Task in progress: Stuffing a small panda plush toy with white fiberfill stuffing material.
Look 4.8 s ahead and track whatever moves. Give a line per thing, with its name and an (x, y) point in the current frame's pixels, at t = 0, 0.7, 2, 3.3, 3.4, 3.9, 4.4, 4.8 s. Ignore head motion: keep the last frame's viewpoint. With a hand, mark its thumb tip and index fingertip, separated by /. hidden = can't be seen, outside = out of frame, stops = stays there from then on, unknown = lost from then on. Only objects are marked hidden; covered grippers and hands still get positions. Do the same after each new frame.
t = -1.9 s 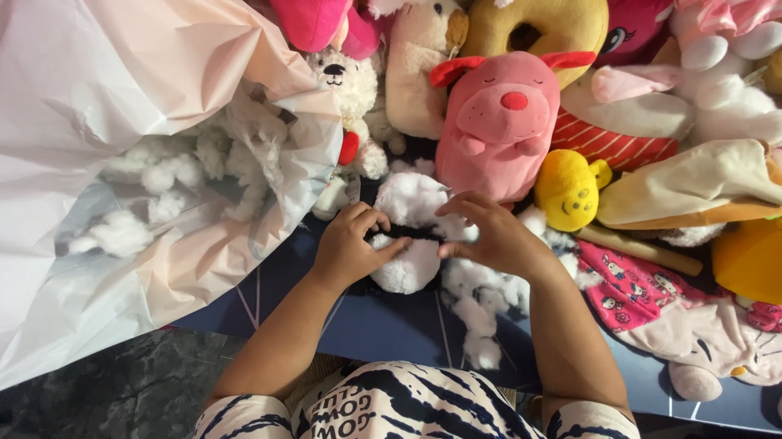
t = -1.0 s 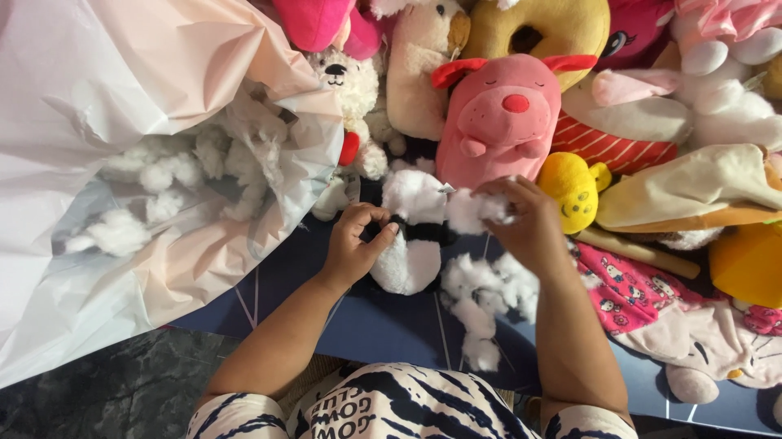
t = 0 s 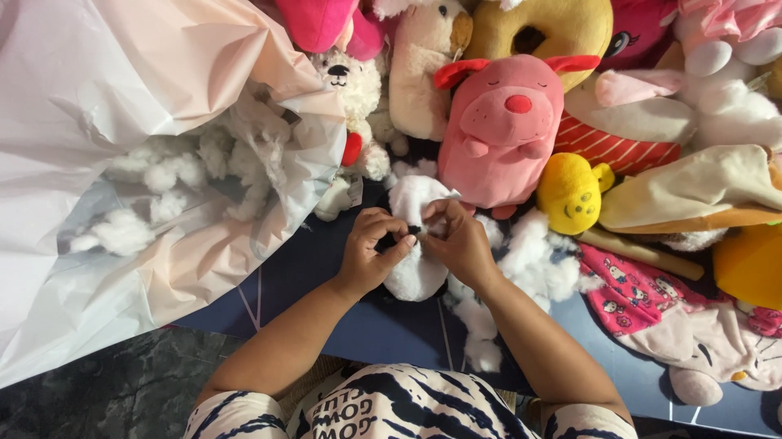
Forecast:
small black and white panda plush: (415, 237) (411, 234) (416, 246) (417, 234) (416, 234) (422, 242) (421, 256) (419, 229)
left hand: (414, 236)/(407, 237) (413, 237)/(409, 233) (414, 263)/(402, 237) (419, 270)/(398, 216) (411, 264)/(401, 216) (408, 265)/(413, 222) (409, 275)/(418, 246) (404, 250)/(391, 227)
right hand: (422, 242)/(427, 220) (417, 239)/(417, 226) (417, 245)/(433, 225) (421, 238)/(419, 229) (424, 235)/(422, 227) (430, 236)/(435, 219) (412, 236)/(423, 220) (443, 222)/(448, 206)

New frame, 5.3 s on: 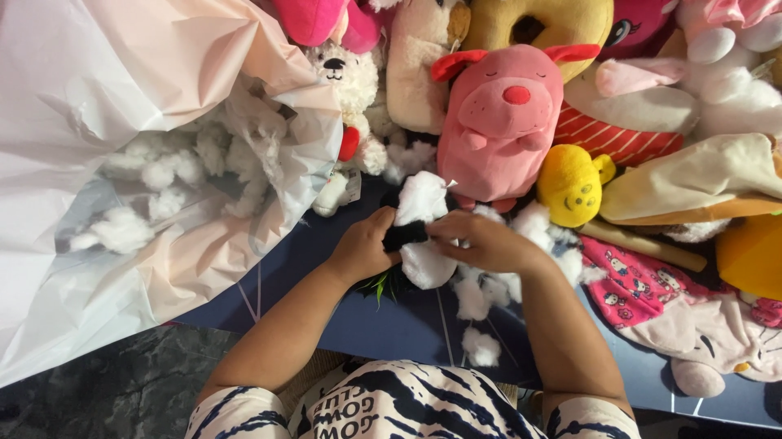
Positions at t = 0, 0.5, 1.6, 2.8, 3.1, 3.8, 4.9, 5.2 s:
clump of white fiberfill: (508, 271) (516, 264) (515, 248) (524, 251) stops
left hand: (405, 250)/(398, 224) (397, 245)/(392, 218) (403, 247)/(395, 218) (394, 261)/(405, 232) (397, 266)/(410, 243) (393, 250)/(390, 219) (402, 256)/(396, 215) (406, 247)/(424, 222)
right hand: (435, 249)/(423, 238) (462, 280)/(458, 237) (526, 196)/(536, 181) (429, 247)/(423, 223) (422, 235)/(416, 220) (464, 273)/(460, 216) (420, 242)/(406, 223) (437, 241)/(421, 225)

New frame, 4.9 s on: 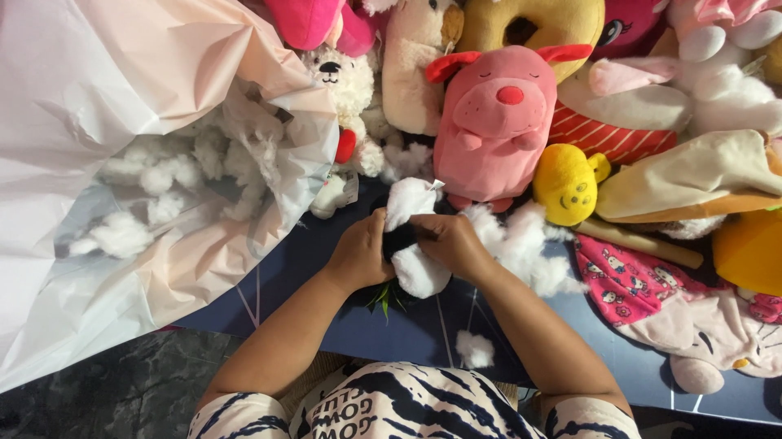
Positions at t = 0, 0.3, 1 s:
left hand: (399, 257)/(391, 215) (401, 247)/(419, 222) (376, 249)/(411, 228)
right hand: (416, 242)/(402, 223) (433, 240)/(416, 225) (472, 245)/(460, 221)

